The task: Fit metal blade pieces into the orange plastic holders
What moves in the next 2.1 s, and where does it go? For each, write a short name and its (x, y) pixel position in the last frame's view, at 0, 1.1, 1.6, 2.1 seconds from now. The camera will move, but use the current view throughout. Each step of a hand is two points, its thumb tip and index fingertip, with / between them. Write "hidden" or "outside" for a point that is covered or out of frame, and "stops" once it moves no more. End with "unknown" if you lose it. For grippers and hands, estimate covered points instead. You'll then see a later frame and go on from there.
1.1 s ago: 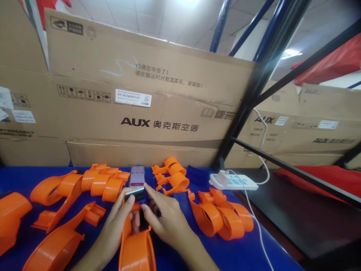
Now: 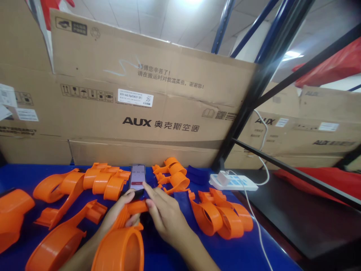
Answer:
orange plastic holder: (120, 242) (113, 236) (120, 238) (126, 239)
black plastic clip: (137, 194) (152, 186) (141, 200) hidden
metal blade piece: hidden (123, 181) (128, 184) (133, 186)
left hand: (135, 188)/(139, 201) (123, 185)/(122, 208) unknown
right hand: (152, 199)/(143, 183) (157, 192)/(152, 184) (146, 203)/(144, 199) (152, 193)/(147, 186)

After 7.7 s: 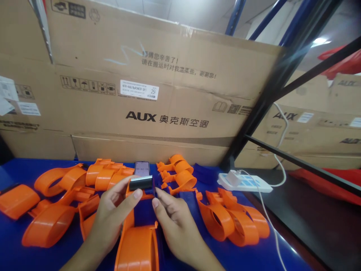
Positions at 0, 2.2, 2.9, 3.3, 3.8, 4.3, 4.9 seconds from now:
orange plastic holder: (136, 241) (124, 245) (139, 246) (143, 247) (140, 251) (127, 254) (137, 254)
black plastic clip: (141, 184) (133, 191) (143, 192) (142, 195) (142, 197) (139, 197) (143, 200)
metal blade piece: (141, 178) (134, 184) (143, 186) (142, 189) (142, 192) stops
blue plastic sheet: (150, 191) (160, 211) hidden hidden hidden hidden hidden
left hand: (143, 187)/(142, 174) (133, 192)/(134, 182) (144, 195)/(144, 190) (148, 194)/(150, 194) (147, 194)/(150, 195) (145, 199)/(152, 200) (150, 200)/(151, 195)
right hand: (152, 198)/(141, 192) (195, 183)/(193, 178) (161, 203)/(156, 184) (156, 205)/(152, 183) (156, 208)/(152, 184) (155, 213)/(149, 187) (156, 213)/(150, 187)

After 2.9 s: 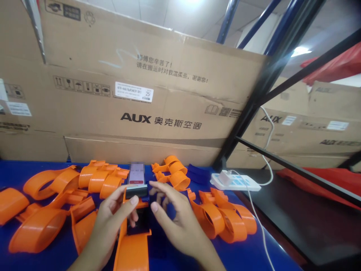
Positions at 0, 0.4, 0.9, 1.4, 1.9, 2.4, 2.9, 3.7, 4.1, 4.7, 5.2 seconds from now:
orange plastic holder: (131, 245) (136, 247) (132, 251) (119, 256) (129, 256) (106, 242) (105, 245) (129, 254) (106, 241) (105, 244) (124, 256)
black plastic clip: (136, 193) (136, 195) (135, 197) (132, 198) (137, 201) (114, 184) (113, 189) (136, 200) (155, 186) (137, 205) hidden
metal blade piece: (136, 187) (135, 190) (135, 192) (136, 193) (136, 195) (110, 181) (110, 185) (134, 195) (120, 180) (124, 183) (151, 199)
left hand: (138, 195)/(137, 190) (141, 194)/(143, 194) (141, 194)/(144, 196) (138, 199)/(146, 200) (143, 199)/(144, 196) (116, 184)/(123, 186) (114, 188)/(124, 190) (142, 201)/(142, 197) (120, 181)/(128, 193) (121, 181)/(130, 194) (136, 196)/(140, 200)
right hand: (154, 203)/(150, 184) (149, 205)/(146, 183) (149, 208)/(145, 184) (148, 212)/(142, 187) (149, 213)/(144, 187) (161, 192)/(157, 190) (149, 202)/(147, 200) (147, 207)/(141, 194) (163, 191)/(160, 184) (146, 207)/(142, 200) (154, 195)/(152, 195)

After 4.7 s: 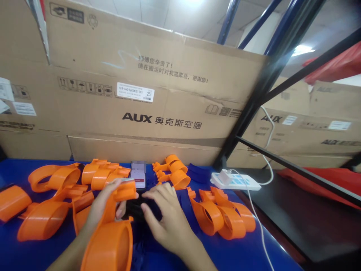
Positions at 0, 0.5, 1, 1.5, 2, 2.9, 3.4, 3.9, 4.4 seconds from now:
orange plastic holder: (108, 237) (127, 248) (93, 232) (118, 226) (159, 188) (97, 230) (95, 229) (91, 224) (91, 224)
orange plastic holder: (43, 178) (43, 178) (43, 178) (43, 178) (43, 178) (28, 170) (17, 163) (21, 160) (60, 153)
black plastic clip: hidden hidden hidden hidden hidden hidden (57, 146) (60, 148) (111, 133)
metal blade piece: (126, 180) (152, 196) hidden hidden hidden hidden hidden hidden hidden
left hand: (123, 179)/(132, 191) (137, 192)/(142, 197) (107, 173)/(119, 183) (108, 172)/(119, 172) (111, 189)/(118, 179) (46, 169)/(43, 161) (39, 166)/(32, 163) (44, 156)/(29, 159) (87, 159)/(72, 163)
right hand: (147, 204)/(143, 196) (155, 192)/(153, 192) (142, 220)/(140, 222) (140, 228)/(137, 203) (165, 198)/(164, 184) (94, 240)/(100, 223) (89, 243)/(112, 206) (127, 230)/(128, 207) (147, 190)/(144, 178)

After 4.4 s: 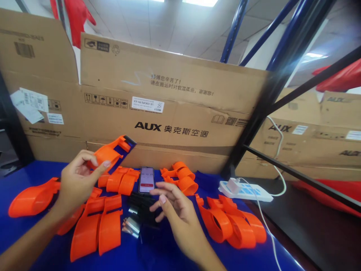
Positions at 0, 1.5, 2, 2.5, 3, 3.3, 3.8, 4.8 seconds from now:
orange plastic holder: (106, 157) (148, 216) (148, 219) (148, 223) (151, 228) (153, 236) stops
black plastic clip: (130, 142) (151, 183) (152, 185) (152, 186) (155, 188) (152, 191) stops
metal blade piece: hidden (152, 179) (152, 179) (153, 180) (155, 183) (151, 187) stops
blue plastic sheet: (121, 153) (157, 196) (169, 202) (184, 219) hidden hidden hidden hidden
left hand: (110, 163)/(99, 166) (151, 185)/(151, 180) unknown
right hand: (161, 192)/(157, 182) (163, 192)/(156, 199) (175, 183)/(170, 180) (187, 191)/(187, 191) (173, 190)/(170, 179) (162, 201)/(160, 179) (163, 200)/(160, 178) (165, 201)/(161, 180)

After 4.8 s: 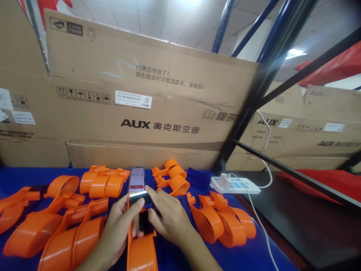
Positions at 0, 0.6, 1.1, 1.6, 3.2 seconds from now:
orange plastic holder: (141, 247) (97, 241) (121, 245) (120, 246) (126, 247)
black plastic clip: (139, 199) (111, 187) (125, 190) (152, 190) hidden
metal blade piece: (138, 193) (130, 189) (123, 186) (129, 188) (131, 190)
left hand: (144, 197)/(143, 201) (108, 185)/(118, 187) (125, 188)/(135, 197) (127, 189)/(137, 195) (130, 191)/(136, 200)
right hand: (152, 206)/(147, 183) (154, 209)/(147, 209) (149, 205)/(146, 203) (157, 194)/(152, 186) (149, 201)/(144, 201)

